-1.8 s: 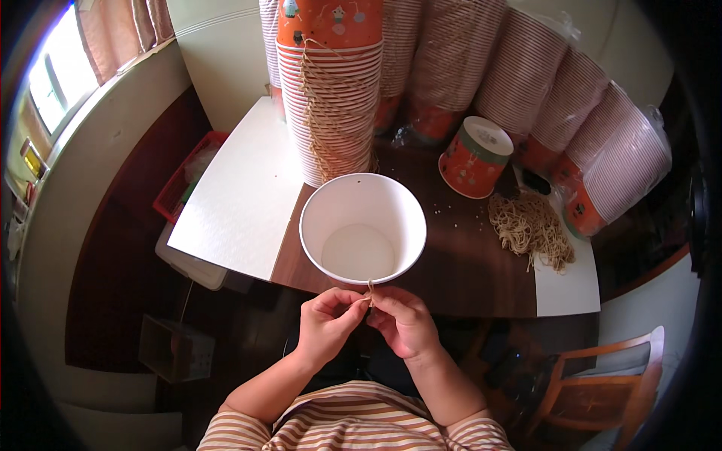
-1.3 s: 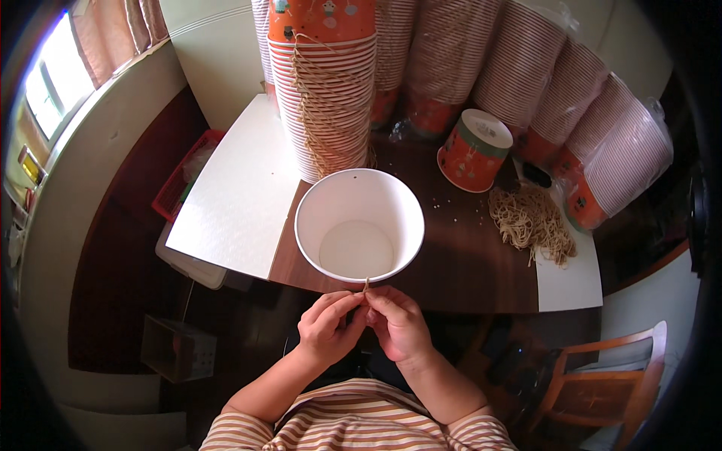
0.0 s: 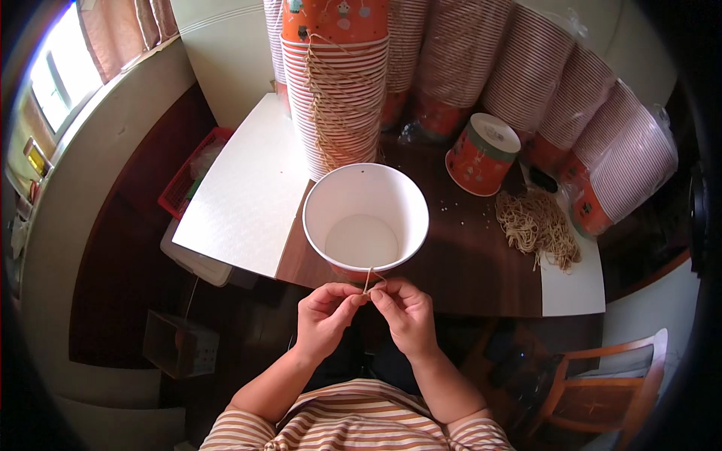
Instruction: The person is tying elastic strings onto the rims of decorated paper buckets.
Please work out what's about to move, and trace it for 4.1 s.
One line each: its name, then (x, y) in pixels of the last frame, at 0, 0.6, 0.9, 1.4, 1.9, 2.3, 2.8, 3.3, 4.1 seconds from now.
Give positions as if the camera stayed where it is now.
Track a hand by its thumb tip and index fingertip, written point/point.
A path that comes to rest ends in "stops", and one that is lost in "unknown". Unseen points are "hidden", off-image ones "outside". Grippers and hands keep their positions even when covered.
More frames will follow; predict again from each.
tan elastic string: (368, 283) (368, 286) (364, 287) (366, 285) (366, 288) (364, 290) (364, 298) (368, 295) (378, 301)
left hand: (355, 297)/(358, 290) (357, 297)/(360, 290) (358, 298)/(360, 288) (361, 298)/(361, 292) (355, 302)/(358, 304) (357, 309)/(359, 309) (359, 314)/(360, 317) (364, 313)/(366, 317) (372, 321)/(374, 325)
right hand: (375, 294)/(373, 290) (374, 294)/(371, 286) (370, 293)/(370, 289) (375, 287)/(377, 288) (376, 289)/(375, 286) (359, 304)/(359, 301) (369, 277)/(368, 276) (374, 273)/(373, 274) (383, 264)/(378, 267)

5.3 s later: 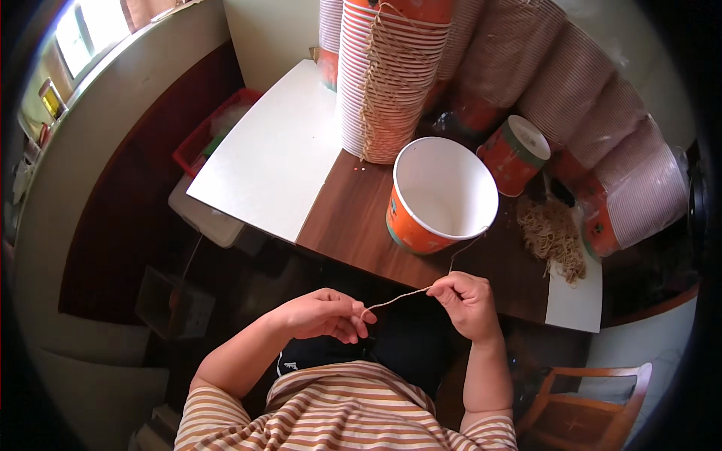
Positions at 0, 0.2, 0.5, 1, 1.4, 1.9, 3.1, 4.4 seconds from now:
tan elastic string: (426, 290) (444, 288) (444, 285) (460, 289) (449, 292) (455, 289) (425, 289) (443, 279)
left hand: (359, 299)/(372, 320) (361, 313)/(365, 324) (377, 328)/(385, 301) (384, 328)/(387, 331) (396, 346)/(404, 312) (392, 325)/(398, 303) (386, 319)/(384, 339) (385, 323)/(390, 314)
right hand: (433, 287)/(433, 291) (433, 298)/(436, 302) (425, 313)/(429, 317) (445, 311)/(448, 316) (432, 324)/(436, 328) (449, 306)/(450, 313) (391, 328)/(387, 311) (402, 321)/(405, 315)

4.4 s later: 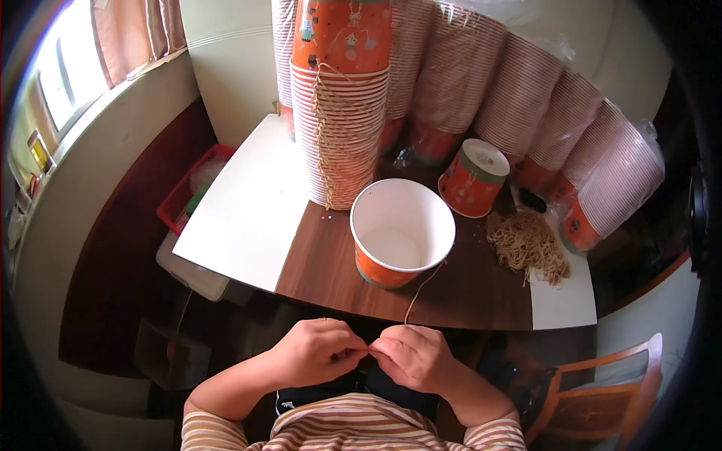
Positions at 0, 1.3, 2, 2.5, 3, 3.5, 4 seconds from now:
orange paper bucket with white interior: (402, 232) (402, 232) (412, 245) (416, 242) (425, 232) stops
tan elastic string: (410, 309) (382, 250) (362, 252) (362, 250) (372, 250) (369, 268) (368, 275)
left hand: (360, 355)/(363, 346) (349, 260)/(351, 246) (347, 265)/(347, 255) (347, 262)/(347, 253) (352, 255)/(353, 244) (360, 272)/(360, 271) (357, 278)/(357, 277)
right hand: (377, 351)/(377, 345) (391, 248)/(391, 245) (371, 247)/(371, 248) (370, 245)/(369, 245) (380, 252)/(380, 247) (382, 271)/(382, 261) (381, 277)/(380, 270)

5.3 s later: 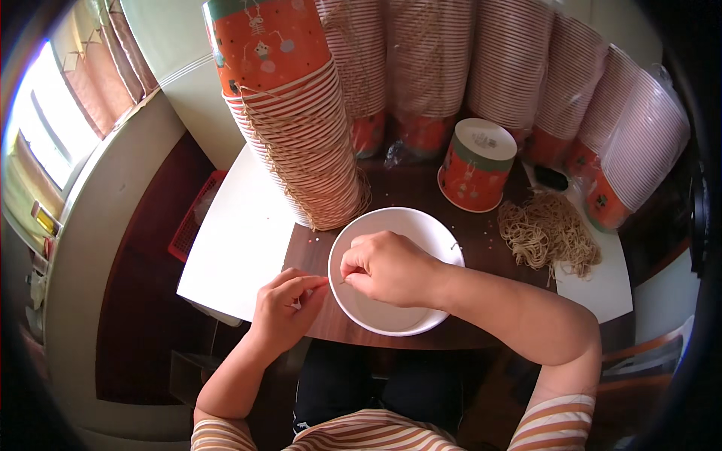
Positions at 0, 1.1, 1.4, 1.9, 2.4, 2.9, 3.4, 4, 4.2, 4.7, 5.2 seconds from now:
orange paper bucket with white interior: (396, 272) (396, 271) (396, 271) (397, 271) (396, 271) (397, 272) (395, 274) (365, 269) (356, 279) (357, 283) (359, 285)
tan elastic string: (342, 282) (340, 285) (339, 284) (339, 285) (339, 286) (338, 286) (343, 292) (376, 314) (371, 324) (374, 308) (352, 317)
left hand: (323, 290)/(323, 281) (329, 295)/(328, 284) (329, 297)/(329, 284) (331, 297)/(329, 284) (330, 297)/(330, 286) (329, 296)/(329, 287) (329, 301)/(329, 295) (335, 361)/(336, 357) (333, 331)/(343, 331) (352, 319)/(360, 312) (340, 331)/(348, 326)
right hand: (355, 276)/(353, 276) (351, 278)/(348, 278) (352, 278)/(352, 278) (352, 279)/(351, 279) (351, 279)/(352, 278) (349, 279)/(349, 279) (348, 288)/(345, 276) (403, 318)/(392, 302) (389, 327)/(370, 317) (355, 329)/(339, 323) (380, 325)/(379, 320)

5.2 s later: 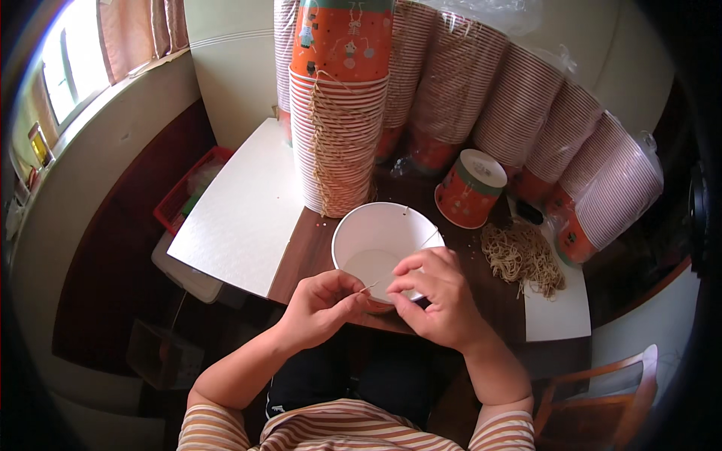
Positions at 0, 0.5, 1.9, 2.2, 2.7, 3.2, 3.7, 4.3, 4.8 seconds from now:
orange paper bucket with white interior: (388, 255) (390, 255) (345, 247) (338, 247) (337, 247) (339, 248) (334, 249) (324, 251) (324, 250)
tan elastic string: (373, 284) (368, 293) (355, 283) (351, 281) (347, 278) (349, 278) (342, 283) (340, 283) (333, 280)
left hand: (361, 297)/(366, 294) (361, 304)/(361, 298) (350, 310)/(345, 307) (350, 313)/(344, 308) (344, 313)/(343, 305) (341, 315)/(346, 304) (339, 318)/(337, 312) (331, 316)/(329, 315) (327, 316)/(327, 316)
right hand: (398, 293)/(400, 287) (379, 305)/(379, 298) (361, 307)/(353, 305) (361, 301)/(350, 298) (360, 304)/(348, 299) (357, 303)/(346, 304) (356, 303)/(343, 301) (351, 301)/(340, 299) (348, 295)/(355, 294)

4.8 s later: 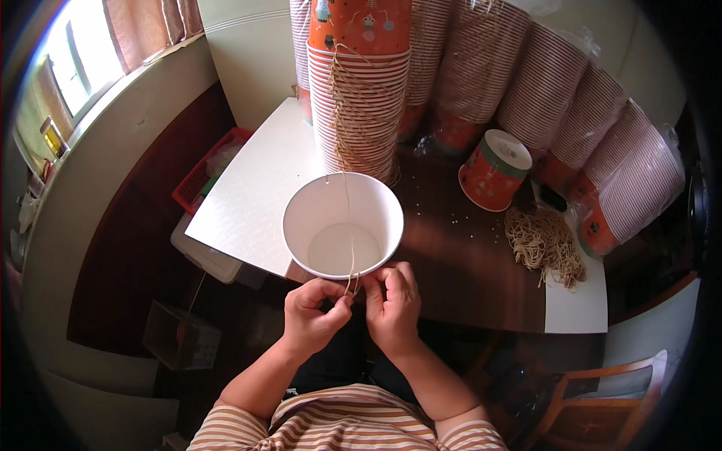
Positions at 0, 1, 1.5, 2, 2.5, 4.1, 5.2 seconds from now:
orange paper bucket with white interior: (343, 228) (342, 228) (342, 226) (344, 223) (344, 223) (349, 214) (351, 278)
tan elastic string: (352, 259) (344, 257) (336, 251) (340, 227) (340, 230) (332, 176) (377, 216)
left hand: (345, 296)/(345, 296) (343, 312)/(341, 311) (339, 302)/(341, 286) (348, 283)/(356, 259) (353, 281)/(362, 259) (391, 276)/(401, 243) (295, 242)/(304, 218)
right hand: (367, 275)/(374, 275) (363, 278)/(356, 274) (361, 273)/(355, 274) (355, 283)/(351, 278) (352, 287)/(350, 280) (411, 253)/(399, 245) (426, 285)/(423, 284)

